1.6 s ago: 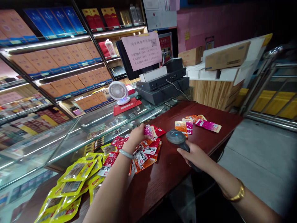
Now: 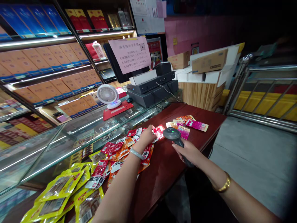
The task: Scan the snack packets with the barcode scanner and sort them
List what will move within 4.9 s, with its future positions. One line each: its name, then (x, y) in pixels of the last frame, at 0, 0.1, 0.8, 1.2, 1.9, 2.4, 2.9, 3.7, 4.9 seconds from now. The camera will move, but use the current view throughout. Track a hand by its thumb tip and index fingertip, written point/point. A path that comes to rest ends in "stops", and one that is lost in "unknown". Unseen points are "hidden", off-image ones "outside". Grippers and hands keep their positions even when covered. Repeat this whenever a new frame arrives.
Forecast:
gray handheld barcode scanner: (173, 134) (173, 135) (167, 140) (166, 140) (168, 142) (167, 142) (169, 141) (162, 139) (170, 136)
red snack packet: (159, 132) (162, 129) (172, 130) (172, 130) (172, 130) (172, 130) hidden hidden hidden
orange snack packet: hidden hidden (146, 141) (152, 138) (167, 132) (167, 132) (167, 132) hidden hidden
red snack packet: hidden hidden hidden hidden (149, 146) (153, 142) (173, 125) stops
left hand: (157, 136)/(155, 129) (162, 132)/(159, 126) (145, 149)/(139, 140) (149, 144)/(146, 134) (150, 154)/(144, 144) (151, 148)/(147, 140) (153, 136)/(153, 130) (150, 139)/(146, 130) (165, 132)/(163, 128)
right hand: (173, 144)/(174, 145) (173, 144)/(174, 145) (168, 150)/(170, 150) (167, 150)/(167, 149) (169, 152)/(170, 151) (168, 152)/(169, 151) (170, 152)/(171, 151) (163, 148)/(165, 147) (170, 145)/(171, 146)

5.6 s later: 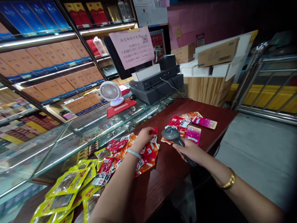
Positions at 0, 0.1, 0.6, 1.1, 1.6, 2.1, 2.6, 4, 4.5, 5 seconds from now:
gray handheld barcode scanner: (171, 134) (171, 135) (171, 132) (171, 134) (170, 140) (171, 141) (169, 143) (177, 135) (168, 143) (171, 144)
red snack packet: (153, 131) (152, 131) (157, 132) (162, 129) (162, 129) (162, 129) (162, 129) hidden hidden hidden
red snack packet: hidden hidden hidden (147, 155) (147, 155) (148, 154) (152, 146) (170, 124) stops
orange snack packet: hidden hidden hidden hidden hidden hidden hidden hidden (152, 151) (157, 134)
left hand: (156, 135)/(154, 132) (154, 134)/(147, 129) (152, 136)/(150, 131) (157, 136)/(154, 133) (151, 155)/(148, 144) (150, 145)/(147, 145) (151, 149)/(148, 142) (164, 137)/(159, 124) (154, 155)/(150, 145) (154, 131)/(154, 133)
right hand: (172, 145)/(174, 144) (171, 145)/(173, 144) (170, 141)/(173, 143) (172, 145)/(174, 144) (171, 150)/(172, 149) (172, 153)/(173, 151) (171, 154)/(173, 153) (177, 145)/(178, 144) (170, 154)/(170, 151) (174, 156)/(174, 154)

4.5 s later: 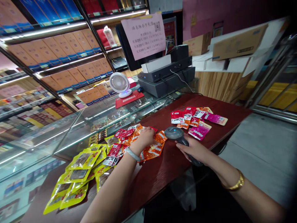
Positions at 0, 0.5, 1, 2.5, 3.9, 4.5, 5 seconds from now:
gray handheld barcode scanner: (174, 134) (178, 135) (180, 132) (179, 135) (173, 139) (176, 138) (177, 126)
orange snack packet: (159, 139) (166, 123) (178, 120) (178, 120) hidden hidden hidden
red snack packet: hidden hidden hidden (153, 132) (172, 124) (172, 124) hidden
orange snack packet: (153, 151) (153, 151) (153, 151) (153, 151) (151, 156) (159, 142) (165, 129)
left hand: (159, 145)/(155, 135) (161, 122)/(161, 124) (171, 118)/(170, 118) (153, 139)/(147, 131) (148, 157)/(148, 147) (158, 141)/(156, 135) (166, 123)/(163, 118)
right hand: (176, 144)/(176, 142) (180, 146)/(180, 145) (181, 142)/(182, 142) (180, 146)/(180, 145) (175, 152)/(177, 151) (178, 150)/(178, 149) (177, 137)/(180, 139)

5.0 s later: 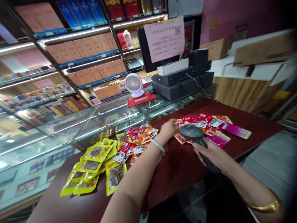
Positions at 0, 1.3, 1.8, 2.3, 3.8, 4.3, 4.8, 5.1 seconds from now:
gray handheld barcode scanner: (192, 133) (177, 139) (180, 141) (178, 142) (181, 141) (179, 142) (181, 137) (182, 135)
red snack packet: hidden (165, 125) (178, 130) (178, 130) hidden hidden hidden hidden
orange snack packet: hidden hidden hidden hidden hidden (151, 127) (156, 122) (170, 131)
left hand: (178, 128)/(175, 122) (166, 124)/(166, 123) (153, 132)/(148, 127) (149, 140)/(142, 136) (165, 123)/(166, 121) (146, 133)/(147, 124) (153, 130)/(150, 122) (165, 137)/(162, 128)
right hand: (191, 144)/(193, 147) (179, 150)/(179, 150) (180, 152)/(181, 153) (178, 153)/(180, 154) (182, 153)/(184, 154) (181, 154)/(182, 153) (181, 149)/(181, 149) (181, 144)/(180, 145)

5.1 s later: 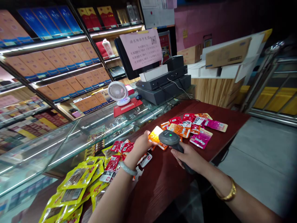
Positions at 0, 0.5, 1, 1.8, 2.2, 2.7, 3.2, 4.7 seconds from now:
gray handheld barcode scanner: (170, 139) (169, 143) (166, 146) (165, 147) (167, 147) (168, 146) (167, 148) (167, 153)
orange snack packet: (158, 138) (164, 135) (164, 135) (164, 135) hidden hidden hidden hidden
orange snack packet: hidden (145, 140) (145, 142) (147, 138) (171, 134) (171, 134) (171, 134) hidden
red snack packet: hidden hidden hidden hidden (145, 146) (144, 135) (153, 134) (175, 127)
red snack packet: hidden hidden hidden hidden (147, 155) (147, 155) (147, 155) (153, 137)
left hand: (156, 143)/(151, 135) (146, 142)/(139, 140) (142, 143)/(140, 143) (145, 131)/(146, 133) (151, 133)/(151, 126) (143, 134)/(142, 132) (155, 128)/(153, 128) (153, 134)/(154, 131)
right hand: (170, 149)/(170, 149) (169, 155)/(171, 155) (168, 159)/(170, 158) (167, 160)/(168, 160) (169, 159)/(170, 159) (170, 159)/(172, 159) (169, 161)/(171, 160) (168, 167)/(171, 165)

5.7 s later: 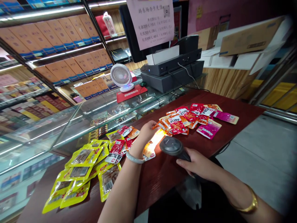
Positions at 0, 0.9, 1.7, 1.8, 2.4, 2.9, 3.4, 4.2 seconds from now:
gray handheld barcode scanner: (171, 146) (171, 148) (174, 147) (174, 146) (175, 147) (173, 148) (171, 148) (149, 135)
orange snack packet: (157, 136) (170, 132) (170, 132) (170, 132) hidden hidden hidden hidden
orange snack packet: (148, 149) (146, 150) (152, 144) (153, 144) (183, 135) stops
red snack packet: hidden (143, 160) (143, 160) (143, 160) (143, 160) (151, 150) hidden hidden
left hand: (161, 129)/(158, 128) (148, 144)/(147, 141) (147, 146)/(144, 143) (148, 146)/(144, 143) (150, 144)/(150, 133) (151, 146)/(146, 138) unknown
right hand: (175, 160)/(176, 159) (175, 162)/(175, 159) (177, 161)/(177, 160) (177, 161)/(178, 159) (178, 160)/(179, 160) (176, 162)/(176, 160) (174, 163)/(176, 162) (150, 144)/(155, 145)

